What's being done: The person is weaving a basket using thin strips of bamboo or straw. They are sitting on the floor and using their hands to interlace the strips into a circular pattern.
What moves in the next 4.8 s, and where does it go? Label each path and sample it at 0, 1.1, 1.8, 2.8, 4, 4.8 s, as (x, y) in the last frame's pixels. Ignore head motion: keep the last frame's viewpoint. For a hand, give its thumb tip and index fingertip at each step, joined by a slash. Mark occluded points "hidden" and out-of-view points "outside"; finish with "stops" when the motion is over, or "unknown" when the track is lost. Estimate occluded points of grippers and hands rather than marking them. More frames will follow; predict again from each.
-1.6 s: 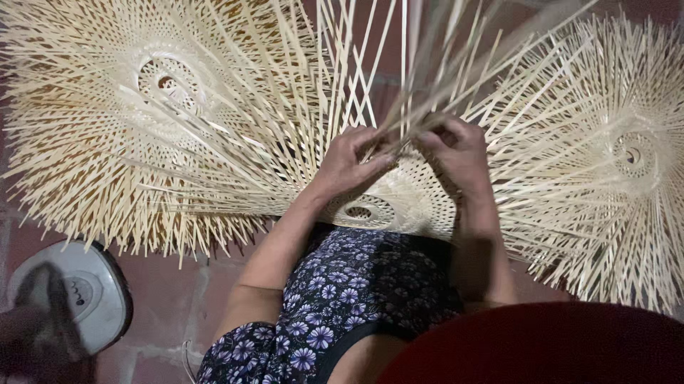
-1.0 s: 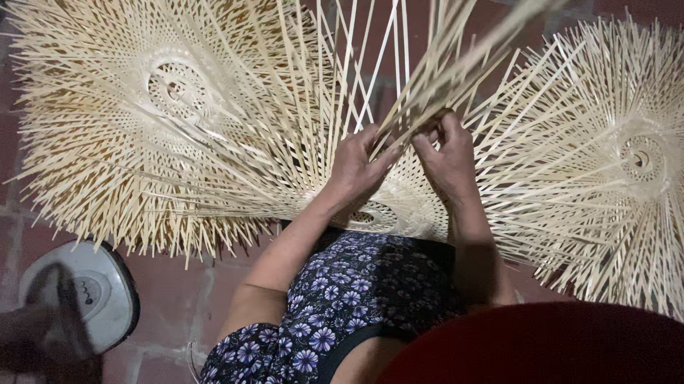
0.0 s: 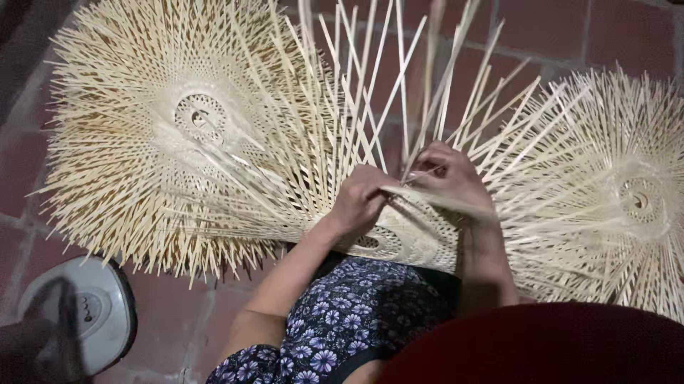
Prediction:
left hand: (396, 186)/(398, 185) (393, 182)/(387, 172) (394, 182)/(393, 175) (371, 166)/(354, 168) (407, 182)/(405, 182) (406, 187)/(397, 185)
right hand: (405, 180)/(408, 173) (418, 183)/(412, 175) (414, 162)/(419, 158) (407, 157)/(404, 146) (399, 174)/(408, 163) (446, 136)/(434, 135)

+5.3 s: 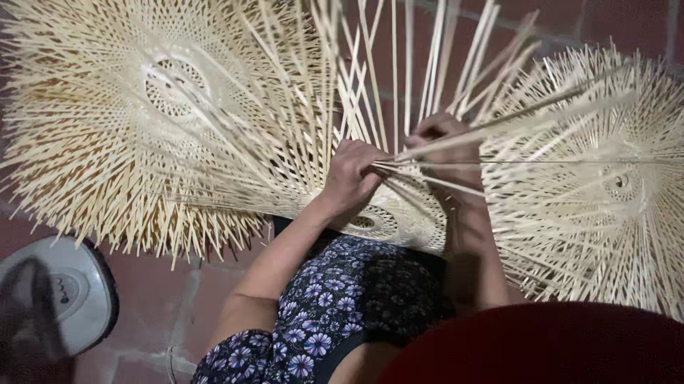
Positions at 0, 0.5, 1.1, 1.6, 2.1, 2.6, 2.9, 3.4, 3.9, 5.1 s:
left hand: (389, 167)/(389, 162) (383, 165)/(379, 156) (389, 172)/(387, 169) (399, 173)/(398, 171) (397, 172)/(394, 168) (381, 165)/(381, 160) (387, 176)/(382, 168) (368, 159)/(336, 112) (389, 178)/(367, 138) (387, 170)/(386, 159)
right hand: (409, 138)/(416, 132) (445, 184)/(419, 170) (401, 141)/(414, 129) (377, 150)/(385, 135) (382, 147)/(385, 134) (410, 170)/(409, 164) (414, 139)/(408, 123) (409, 131)/(398, 126) (402, 132)/(406, 128) (399, 135)/(402, 111)

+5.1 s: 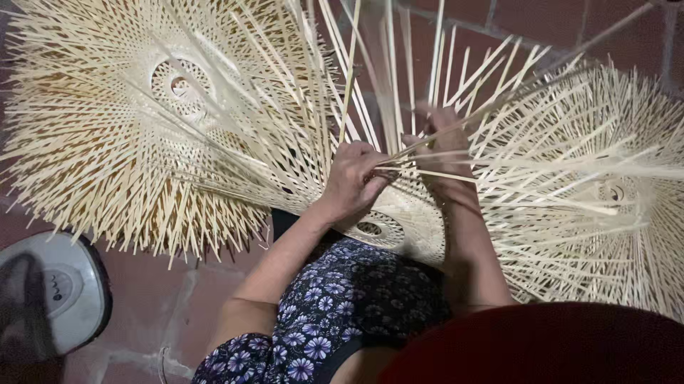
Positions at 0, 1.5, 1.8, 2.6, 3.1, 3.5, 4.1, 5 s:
left hand: (392, 174)/(392, 164) (394, 170)/(393, 171) (403, 182)/(401, 175) (378, 153)/(354, 122) (399, 174)/(380, 140) (402, 171)/(397, 158) (398, 165)/(391, 151) (410, 173)/(406, 171)
right hand: (405, 141)/(409, 117) (401, 139)/(404, 142) (384, 154)/(393, 143) (422, 127)/(423, 130) (439, 137)/(433, 143) (411, 136)/(409, 133) (424, 151)/(418, 148) (389, 146)/(402, 125)

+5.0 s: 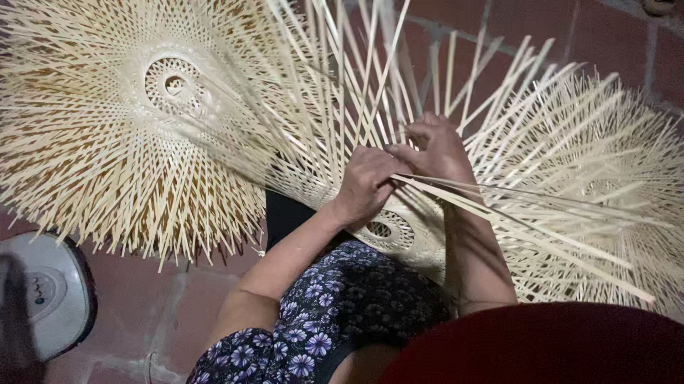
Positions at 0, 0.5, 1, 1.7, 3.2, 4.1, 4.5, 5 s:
partly woven bamboo basket: (407, 210) (404, 211) (405, 209) (407, 209) (393, 198) (390, 204) stops
left hand: (411, 177)/(407, 174) (400, 182)/(394, 171) (395, 165)/(397, 170) (395, 167)/(390, 152) (384, 149)/(376, 135) (397, 167)/(394, 161) (403, 168)/(401, 166) (406, 173)/(400, 164)
right hand: (391, 150)/(404, 130) (428, 134)/(424, 126) (409, 138)/(410, 141) (422, 143)/(419, 131) (429, 134)/(428, 127) (424, 146)/(428, 141) (408, 175)/(409, 164) (416, 137)/(418, 123)

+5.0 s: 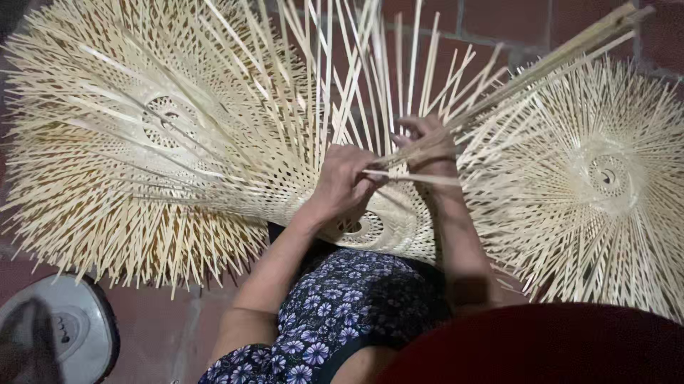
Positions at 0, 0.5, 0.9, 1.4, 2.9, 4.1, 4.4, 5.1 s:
left hand: (389, 175)/(382, 166) (387, 174)/(385, 172) (374, 166)/(373, 154) (374, 174)/(373, 163) (373, 157)/(366, 149) (382, 164)/(372, 149) (386, 169)/(380, 155) (380, 172)/(376, 151)
right hand: (394, 138)/(394, 123) (375, 156)/(378, 140) (433, 169)/(413, 168) (398, 143)/(400, 123) (393, 153)/(390, 146) (402, 126)/(406, 121) (388, 147)/(381, 132) (404, 131)/(406, 114)

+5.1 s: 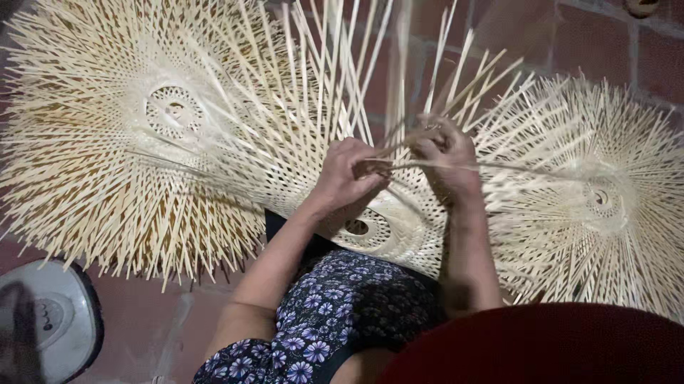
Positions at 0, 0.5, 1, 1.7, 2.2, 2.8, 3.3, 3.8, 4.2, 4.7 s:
left hand: (389, 177)/(386, 156) (384, 169)/(382, 167) (394, 178)/(393, 177) (381, 173)/(379, 159) (380, 177)/(381, 164) (390, 171)/(389, 159) (388, 176)/(388, 172) (396, 181)/(393, 176) (382, 163)/(379, 154) (377, 157)/(362, 126)
right hand: (415, 138)/(419, 122) (408, 152)/(407, 146) (376, 153)/(398, 126) (451, 181)/(425, 181) (420, 144)/(419, 125) (435, 122)/(436, 122) (403, 130)/(409, 126) (376, 161)/(381, 138) (418, 167)/(411, 164) (408, 139)/(410, 126)

